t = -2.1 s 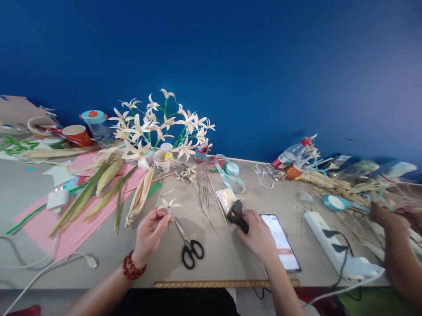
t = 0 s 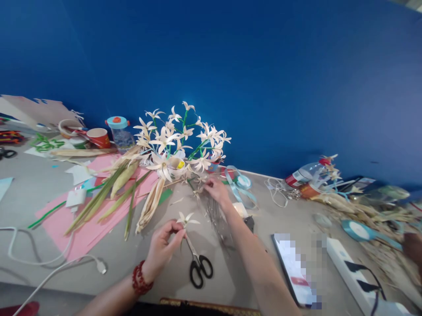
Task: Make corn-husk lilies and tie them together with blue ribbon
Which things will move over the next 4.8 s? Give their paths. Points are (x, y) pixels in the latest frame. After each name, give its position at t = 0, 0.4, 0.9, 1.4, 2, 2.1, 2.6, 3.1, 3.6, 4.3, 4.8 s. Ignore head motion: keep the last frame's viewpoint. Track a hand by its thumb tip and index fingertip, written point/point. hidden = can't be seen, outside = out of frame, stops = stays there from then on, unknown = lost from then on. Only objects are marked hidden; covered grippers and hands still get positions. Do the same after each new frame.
white corn-husk lily on a stem: (186, 220) (193, 223) (207, 230) (210, 235) (209, 234) (209, 234) (209, 234) (209, 228) (209, 239) (209, 225) (210, 226)
small corn-husk stamen piece: (202, 183) (211, 209) (212, 230) (213, 234) (211, 233) (211, 232) (211, 233) (209, 227) (208, 238) (209, 223) (210, 224)
left hand: (183, 229)/(183, 236) (189, 230)/(187, 238) (203, 238)/(200, 245) (208, 241)/(205, 247) (208, 240)/(204, 245) (208, 239)/(204, 245) (208, 239)/(205, 245) (205, 239)/(204, 246) (203, 244)/(206, 246) (207, 234)/(206, 238) (206, 236)/(208, 238)
right hand: (206, 185)/(207, 187) (215, 203)/(218, 204) (220, 234)/(217, 232) (220, 235)/(217, 235) (220, 233)/(213, 235) (219, 232)/(214, 234) (220, 235)/(211, 234) (234, 240)/(237, 239) (224, 250)/(224, 245) (215, 233)/(214, 232) (216, 234)/(214, 233)

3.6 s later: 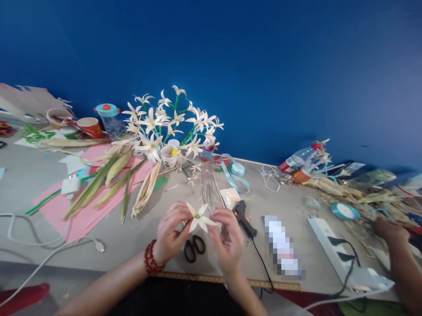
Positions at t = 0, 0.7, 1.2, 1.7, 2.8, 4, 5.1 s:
white corn-husk lily on a stem: (198, 217) (199, 205) (200, 206) (200, 215) (196, 204) (183, 193) (181, 193)
small corn-husk stamen piece: (198, 216) (199, 203) (200, 204) (200, 213) hidden hidden hidden
left hand: (193, 221)/(195, 223) (197, 213)/(197, 217) (197, 215)/(198, 217) (194, 220)/(197, 223) (196, 212)/(195, 216) (183, 199)/(182, 203) (182, 200)/(181, 205)
right hand: (213, 225)/(212, 221) (204, 211)/(204, 211) (205, 212)/(203, 212) (207, 218)/(205, 218) (208, 212)/(205, 211) (229, 217)/(232, 232) (235, 166)/(235, 165)

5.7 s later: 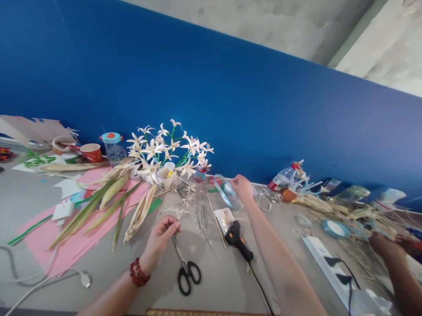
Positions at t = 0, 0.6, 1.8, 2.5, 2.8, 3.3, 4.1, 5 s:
white corn-husk lily on a stem: (179, 214) (179, 213) (184, 217) (190, 225) (189, 226) (190, 228) (193, 229) (189, 229)
left hand: (179, 222)/(178, 228) (179, 222)/(178, 227) (184, 227)/(182, 234) (190, 236)/(189, 241) (191, 237)/(189, 242) (189, 240)/(189, 244) (190, 239)/(190, 244) (187, 242)/(187, 242)
right hand: (232, 179)/(233, 183) (212, 192)/(211, 188) (194, 238)/(196, 238) (194, 234)/(199, 237) (194, 234)/(198, 237) (192, 235)/(199, 238) (195, 236)/(199, 235) (202, 230)/(203, 233)

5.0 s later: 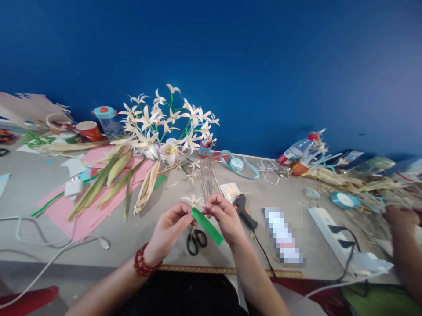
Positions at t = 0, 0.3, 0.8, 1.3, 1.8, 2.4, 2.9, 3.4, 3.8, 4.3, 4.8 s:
white corn-husk lily on a stem: (194, 203) (180, 197) (190, 198) (197, 203) (198, 203) (196, 203) (196, 202) (194, 205) (190, 205) (196, 203) (198, 199)
green tape strip: (207, 226) (194, 219) (202, 220) (202, 209) (200, 211) (197, 221) (197, 220) (207, 223) (193, 247) (202, 241) (198, 209)
left hand: (192, 215)/(192, 215) (180, 210)/(181, 209) (189, 209)/(188, 212) (195, 213)/(195, 218) (195, 218)/(197, 218) (192, 215)/(195, 217) (193, 215)/(194, 216) (189, 213)/(192, 214) (192, 218)/(189, 228) (197, 217)/(203, 216) (197, 209)/(198, 214)
right hand: (207, 204)/(208, 207) (212, 211)/(214, 215) (207, 206)/(203, 208) (197, 209)/(201, 213) (200, 211)/(202, 213) (199, 213)/(201, 212) (200, 213)/(201, 212) (208, 208)/(202, 208) (202, 215)/(196, 206) (200, 214)/(201, 212) (201, 208)/(203, 209)

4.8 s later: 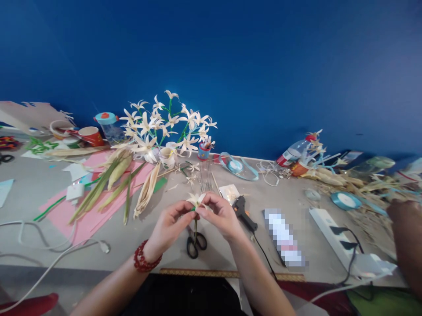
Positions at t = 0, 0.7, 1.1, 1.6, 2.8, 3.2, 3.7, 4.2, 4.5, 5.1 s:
black hot glue gun: (242, 212) (242, 212) (242, 212) (242, 212) (240, 209) (247, 197) (258, 198) (226, 217) (223, 217) (222, 218)
green tape strip: (196, 211) (195, 211) (195, 211) (194, 210) (193, 209) (196, 206) (196, 202) stops
left hand: (196, 211)/(196, 215) (194, 211)/(194, 216) (194, 211)/(195, 218) (194, 211)/(196, 216) (192, 209)/(192, 214) (195, 206)/(195, 212) (197, 202)/(195, 210) stops
right hand: (199, 209)/(202, 211) (200, 212)/(202, 210) (199, 212)/(201, 211) (199, 210)/(200, 212) (244, 220)/(244, 212) (247, 206)/(248, 202) (249, 207)/(245, 207) (217, 227)/(217, 231) stops

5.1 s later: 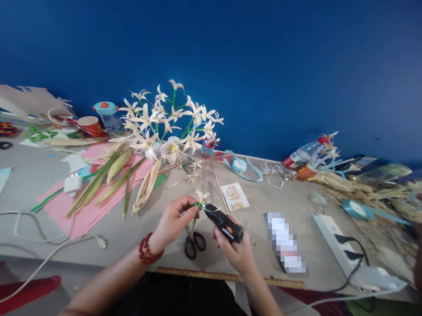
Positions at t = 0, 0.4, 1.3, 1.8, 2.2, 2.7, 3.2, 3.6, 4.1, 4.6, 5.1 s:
white corn-husk lily on a stem: (200, 197) (200, 198) (201, 197) (201, 197) (200, 196) (202, 198) (205, 200) (213, 207) stops
black hot glue gun: (225, 224) (225, 224) (224, 225) (225, 227) (232, 225) (245, 214) (240, 213) (245, 216) stops
green tape strip: (198, 205) (198, 205) (199, 205) (199, 205) (198, 204) (199, 207) (203, 209) (210, 216) stops
left hand: (199, 205)/(198, 214) (198, 205)/(198, 214) (199, 206)/(198, 214) (199, 206)/(198, 214) (198, 206)/(197, 213) (199, 207)/(198, 214) (201, 208)/(201, 216) (210, 217)/(210, 223) (210, 217)/(209, 223) stops
right hand: (217, 230)/(218, 234) (217, 230)/(218, 235) (219, 232)/(220, 237) (219, 232)/(220, 238) (222, 230)/(221, 232) (248, 225)/(248, 215) (246, 221)/(246, 218) (215, 218)/(216, 218) stops

